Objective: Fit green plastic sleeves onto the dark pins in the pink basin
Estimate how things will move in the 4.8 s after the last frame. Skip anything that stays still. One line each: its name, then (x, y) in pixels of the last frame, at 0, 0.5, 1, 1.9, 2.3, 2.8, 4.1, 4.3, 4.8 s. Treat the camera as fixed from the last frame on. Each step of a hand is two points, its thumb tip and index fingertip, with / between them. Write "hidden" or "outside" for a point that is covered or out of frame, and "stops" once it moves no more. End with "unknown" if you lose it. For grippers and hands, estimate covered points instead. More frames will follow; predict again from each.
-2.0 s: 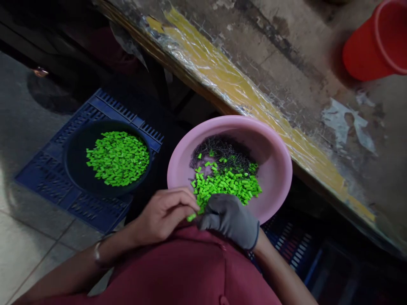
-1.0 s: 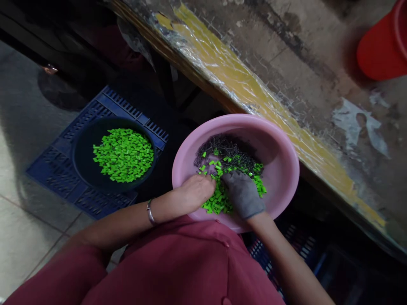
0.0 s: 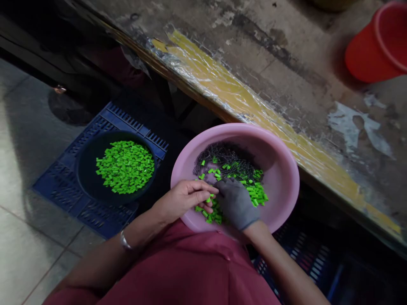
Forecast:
green plastic sleeve: hidden (215, 197) (218, 199) (224, 223) (218, 213) (212, 209) (203, 220) hidden hidden
left hand: (212, 195)/(219, 193) (214, 205)/(214, 196) (215, 199)/(214, 197) (226, 225)/(224, 224) (219, 213)/(218, 212) (214, 207)/(208, 211) (200, 212)/(199, 215) (132, 175)/(134, 174) (191, 198)/(199, 202)
right hand: (217, 190)/(215, 191) (231, 202)/(221, 196) (225, 204)/(220, 203) (230, 221)/(231, 232) (224, 216)/(222, 224) (222, 216)/(217, 211) (206, 216)/(211, 213) (211, 190)/(212, 193) (200, 181)/(200, 183)

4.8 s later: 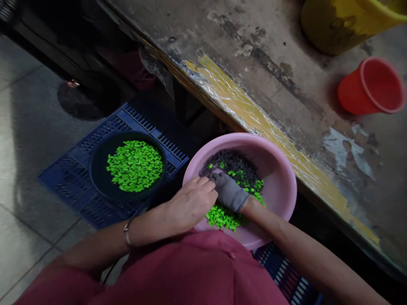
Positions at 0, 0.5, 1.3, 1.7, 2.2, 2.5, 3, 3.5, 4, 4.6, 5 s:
green plastic sleeve: hidden hidden (229, 194) (229, 195) (229, 196) (231, 198) (234, 202) (239, 200) (233, 196) (236, 202) (225, 223)
left hand: (208, 199)/(213, 203) (211, 191)/(214, 197) (230, 197)/(231, 194) (234, 198)/(229, 192) (233, 193)/(228, 191) (234, 194)/(228, 195) (236, 198)/(230, 198) (240, 198)/(236, 198) (237, 194)/(227, 199) (238, 199)/(233, 202) (223, 222)/(223, 227)

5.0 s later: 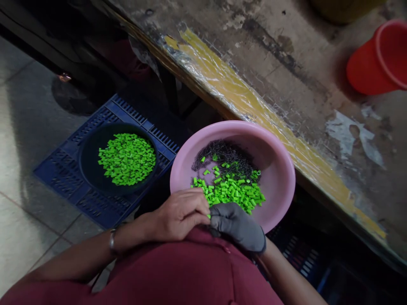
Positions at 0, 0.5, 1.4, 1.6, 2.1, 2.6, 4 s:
green plastic sleeve: hidden hidden hidden hidden (218, 192) (222, 198) (217, 216)
left hand: (205, 215)/(205, 220) (181, 185)/(182, 180) (203, 188)/(201, 192) (208, 184)/(210, 187) (220, 189)/(218, 188) (225, 195)/(221, 195) (214, 213)/(220, 218)
right hand: (211, 217)/(214, 230) (208, 179)/(205, 179) (223, 187)/(218, 184) (230, 186)/(226, 185) (233, 195)/(229, 196) (232, 200)/(227, 202) (214, 212)/(219, 213)

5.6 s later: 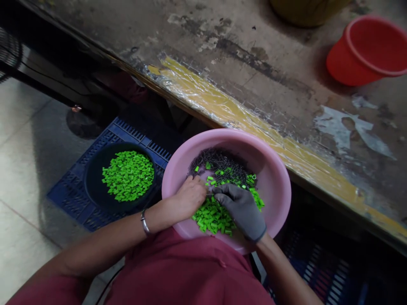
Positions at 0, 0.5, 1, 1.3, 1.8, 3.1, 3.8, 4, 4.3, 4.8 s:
green plastic sleeve: hidden (210, 201) (207, 204) (207, 206) (210, 207) (207, 215) hidden hidden hidden hidden
left hand: (201, 193)/(201, 196) (210, 203)/(216, 204) (208, 206)/(206, 200) (207, 206)/(205, 202) (211, 206)/(209, 203) (203, 215)/(206, 218) (186, 201)/(188, 200) (189, 193)/(189, 197) (189, 192)/(188, 195) (198, 196)/(201, 199)
right hand: (218, 194)/(212, 193) (226, 197)/(220, 198) (220, 205)/(216, 205) (221, 209)/(212, 207) (216, 205)/(215, 212) (205, 214)/(216, 221) (196, 188)/(196, 188) (195, 186)/(196, 187) (193, 183)/(193, 185) (213, 187)/(213, 185)

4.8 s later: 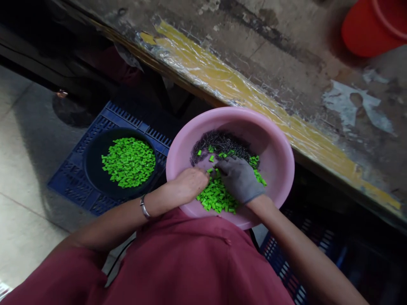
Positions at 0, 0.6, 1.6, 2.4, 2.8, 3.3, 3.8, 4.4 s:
green plastic sleeve: hidden hidden (202, 176) (210, 177) (209, 176) (209, 171) (212, 176) hidden
left hand: (202, 179)/(205, 182) (197, 182)/(203, 179) (202, 179)/(205, 172) (210, 174)/(211, 180) (209, 175)/(210, 175) (209, 171)/(208, 173) (213, 174)/(212, 176) (151, 184)/(155, 179)
right hand: (217, 169)/(216, 168) (195, 171)/(196, 170) (215, 179)/(210, 179) (220, 177)/(213, 179) (216, 174)/(215, 179) (218, 175)/(211, 171) (219, 176)/(216, 179) (205, 183)/(207, 185)

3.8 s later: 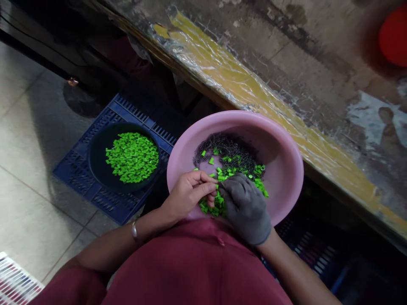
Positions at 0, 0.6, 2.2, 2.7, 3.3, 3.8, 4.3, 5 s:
green plastic sleeve: hidden hidden hidden hidden (208, 179) (208, 174) (205, 171) (211, 180)
left hand: (217, 184)/(216, 185) (151, 188)/(156, 183) (198, 189)/(198, 191) (200, 187)/(202, 186) (210, 184)/(215, 177) (209, 176)/(209, 170) (203, 171)/(207, 167) (211, 178)/(211, 175)
right hand: (224, 186)/(220, 188) (207, 189)/(209, 191) (210, 177)/(209, 177) (212, 180)/(211, 182) (211, 178)/(211, 179) (221, 184)/(219, 186) (201, 175)/(200, 178) (221, 182)/(215, 184)

